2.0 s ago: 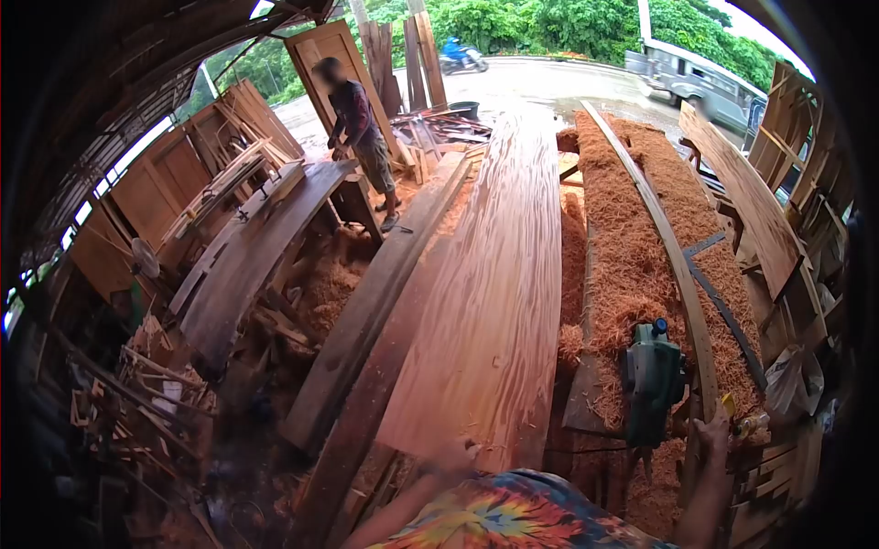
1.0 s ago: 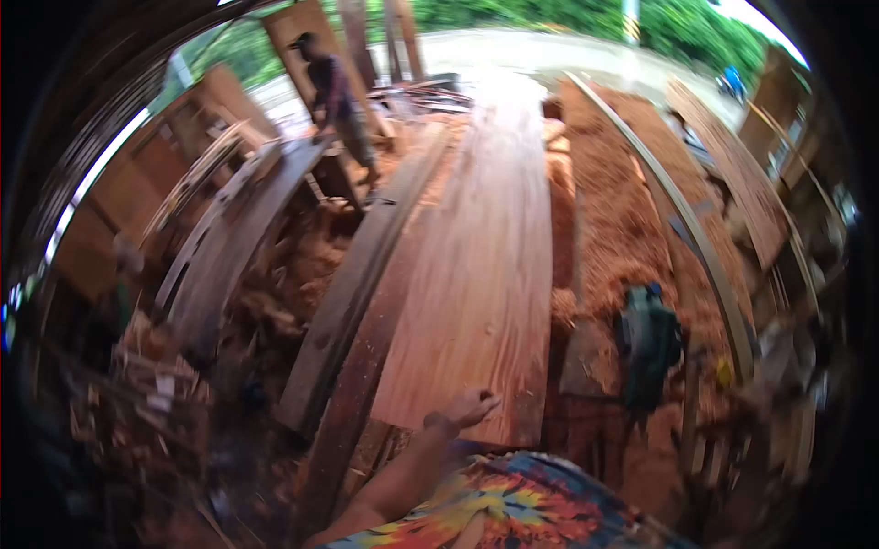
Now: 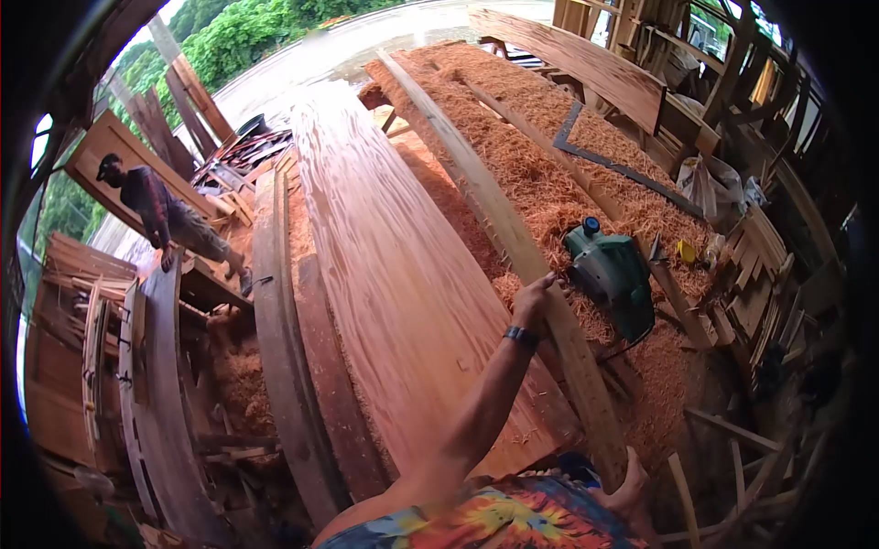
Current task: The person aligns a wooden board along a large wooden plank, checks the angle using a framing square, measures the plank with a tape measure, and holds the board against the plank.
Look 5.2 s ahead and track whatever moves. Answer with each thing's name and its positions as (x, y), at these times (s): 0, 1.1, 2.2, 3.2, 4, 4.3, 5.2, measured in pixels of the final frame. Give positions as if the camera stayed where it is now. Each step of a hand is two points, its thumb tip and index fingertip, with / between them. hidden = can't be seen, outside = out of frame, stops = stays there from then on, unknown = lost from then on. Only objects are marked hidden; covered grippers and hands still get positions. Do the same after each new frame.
long narrow wooden board: (516, 240) (488, 309) (482, 304) (473, 266) stops
left hand: (549, 270)/(557, 276) (437, 451)/(433, 407) outside/(308, 541) outside/(296, 523) outside/(347, 526) outside/(337, 528) (338, 541)/(342, 485)
right hand: (590, 490)/(625, 445) (566, 481)/(596, 435) (537, 505)/(549, 467) (523, 502)/(532, 461) (363, 522)/(360, 531) (355, 522)/(353, 528) (383, 477)/(382, 484)

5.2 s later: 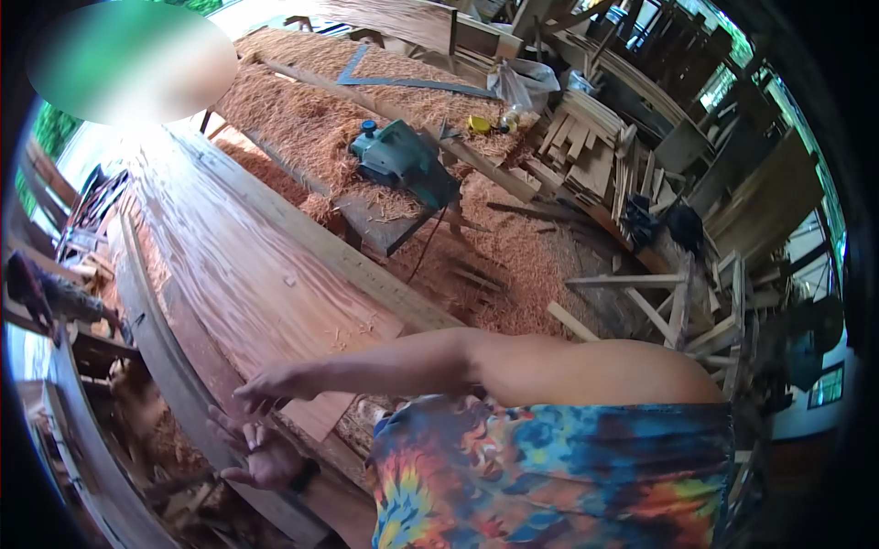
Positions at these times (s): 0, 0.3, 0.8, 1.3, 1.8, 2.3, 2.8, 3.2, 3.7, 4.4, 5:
metal framing square: (385, 81) (385, 81) (385, 81) (385, 81) (385, 81) (378, 83) (371, 58) (294, 192) (358, 398) stops
left hand: (226, 477)/(211, 419) (227, 423)/(231, 395) (272, 362)/(271, 355) (309, 380)/(304, 378) (306, 401)/(304, 394) (304, 393)/(307, 390) (306, 392)/(307, 390) (253, 387)/(262, 374) (252, 406)/(268, 395) (260, 413)/(275, 402) (261, 412)/(276, 402)
right hand: (238, 393)/(246, 407) (364, 281)/(359, 291) (445, 218)/(437, 210) (369, 224)/(368, 230) (387, 102)/(386, 103) (428, 86)/(427, 82) (414, 56)/(412, 56) (358, 100)/(351, 97) (398, 316)/(379, 305) (212, 372)/(218, 376) (208, 374)/(217, 375)

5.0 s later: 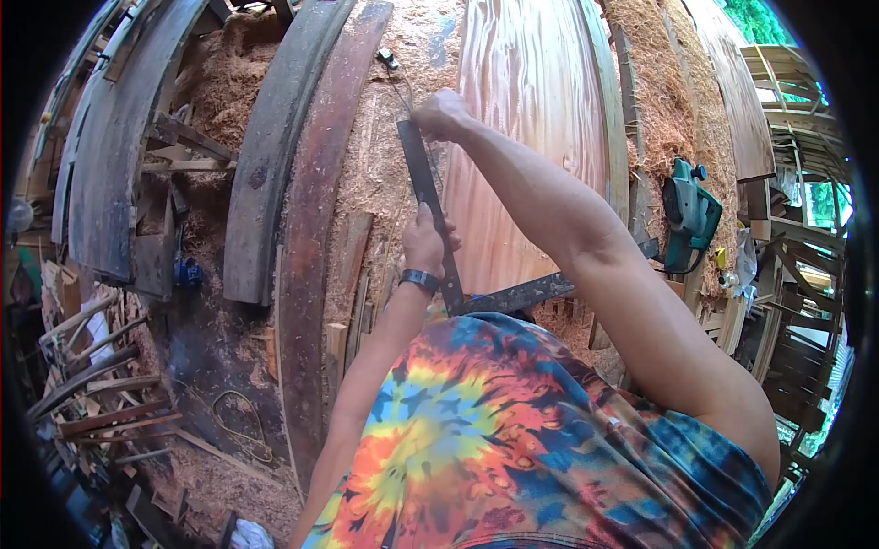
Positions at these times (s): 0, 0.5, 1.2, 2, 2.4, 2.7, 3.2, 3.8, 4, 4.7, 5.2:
metal framing square: (501, 299) (502, 298) (502, 298) (512, 292) (495, 261) (527, 265) (586, 272) (684, 268) (696, 273) (729, 216) (717, 182)
left hand: (420, 204)/(442, 214) (421, 203)/(442, 214) (422, 202)/(443, 213) (421, 197)/(446, 209) (416, 127)/(434, 144) (211, 21)/(212, 21) (276, 69)/(277, 65) (415, 183)/(427, 199) (411, 190)/(404, 205) (427, 194)/(408, 215) (425, 191)/(404, 211)
right hand: (419, 117)/(425, 128) (421, 126)/(428, 135) (411, 117)/(429, 104) (426, 143)/(441, 144) (510, 275)/(515, 252) (551, 272)/(553, 258) (623, 287)/(635, 267) (722, 293)/(732, 284) (737, 298)/(745, 289) (760, 236)/(762, 235) (745, 206)/(744, 204)

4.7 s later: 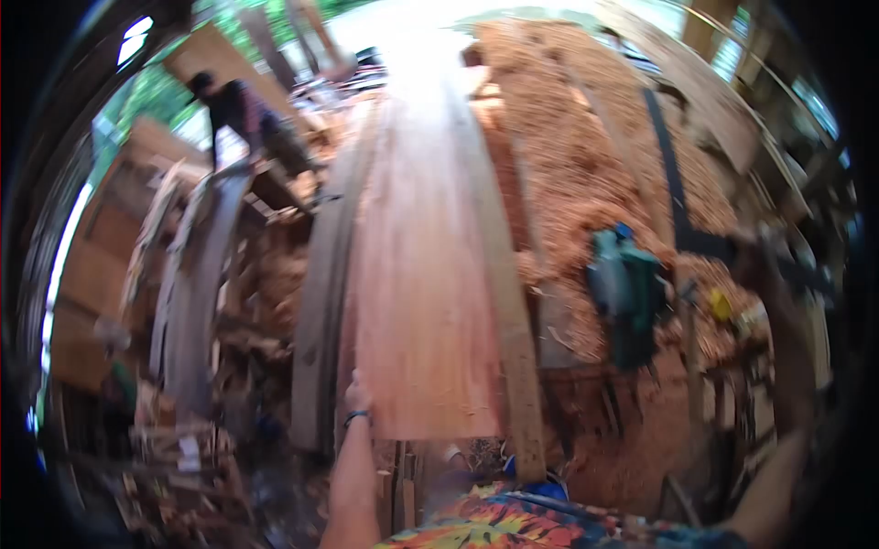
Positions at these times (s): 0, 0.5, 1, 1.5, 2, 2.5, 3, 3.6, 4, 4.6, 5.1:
long narrow wooden board: (497, 240) (497, 240) (497, 240) (497, 240) (497, 240) (497, 240) (494, 275) (506, 289) (510, 268) (480, 249) (473, 208)
metal framing square: (707, 244) (694, 209) (676, 199) (671, 205) (660, 197) (683, 210) stops
left hand: (355, 370)/(359, 384) (355, 368)/(360, 381) (354, 368)/(358, 388) (355, 369)/(358, 387) (494, 389)/(473, 360) (342, 396)/(333, 393) (343, 399)/(342, 392) (462, 387)/(458, 376) (515, 335)/(496, 314) (508, 293)/(471, 261) (507, 249)/(484, 220)
right hand: (725, 248)/(727, 243) (718, 215)/(718, 213) (695, 204)/(692, 200) (687, 207)/(683, 197) (650, 207)/(642, 186) (515, 463)/(549, 417) (490, 480)/(488, 448) (539, 503)/(501, 480) (543, 502)/(515, 488) (504, 497)/(519, 487) (510, 441)/(514, 450)

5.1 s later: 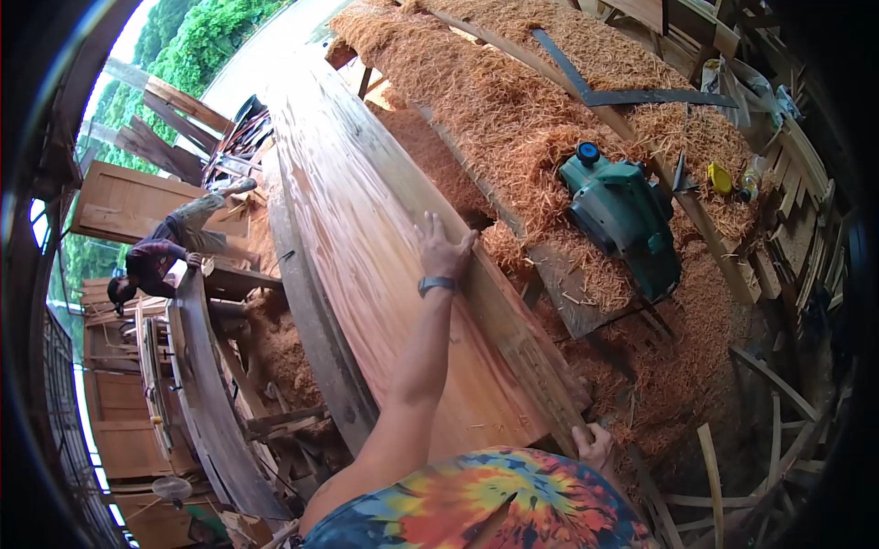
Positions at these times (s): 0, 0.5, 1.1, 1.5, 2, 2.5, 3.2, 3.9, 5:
long narrow wooden board: (416, 206) (418, 203) (423, 200) (470, 266) (472, 261) (429, 204) (417, 198) (432, 204) (488, 276)
right hand: (576, 429)/(583, 432) (580, 426)/(582, 418) (582, 420)/(580, 418) (582, 421)/(586, 415) stops

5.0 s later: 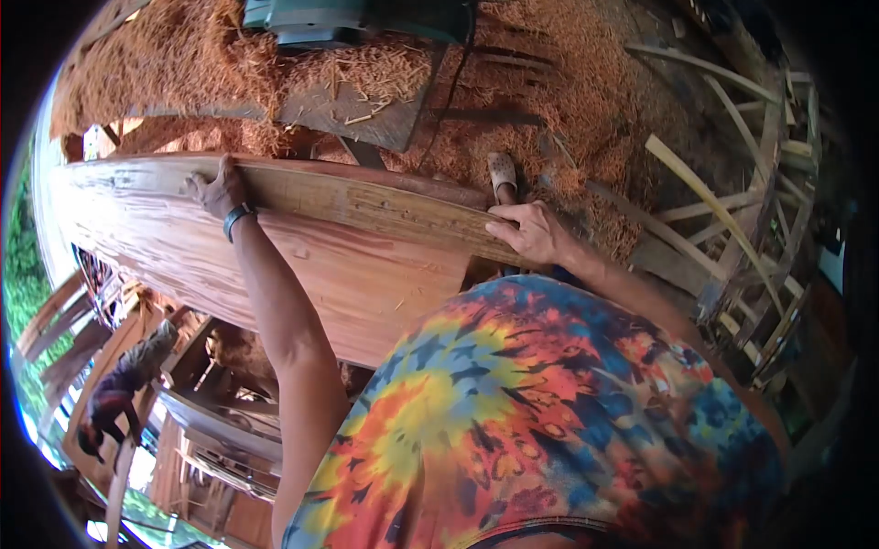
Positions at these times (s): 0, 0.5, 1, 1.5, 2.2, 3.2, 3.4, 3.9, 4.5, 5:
long narrow wooden board: (261, 187) (254, 184) (245, 192) (203, 218) (251, 212) stops
yellow tape measure: outside outside outside outside outside (490, 159) (472, 148) (489, 128) (503, 131) (506, 150)
left hand: (227, 151)/(192, 174) (227, 151)/(191, 174) (225, 159)/(204, 161) (333, 200)/(279, 221) (478, 288)/(459, 277) (402, 378)/(404, 377) (395, 377)/(402, 373) (402, 368)/(405, 364) (405, 370)/(409, 367) (404, 378)/(408, 375)
right hand: (494, 226)/(493, 213) (493, 227)/(495, 213) (499, 220)/(502, 200) outside outside (496, 187)/(470, 176) (491, 163)/(461, 163) (498, 149)/(468, 146) (512, 151)/(484, 147) (511, 177)/(485, 170)

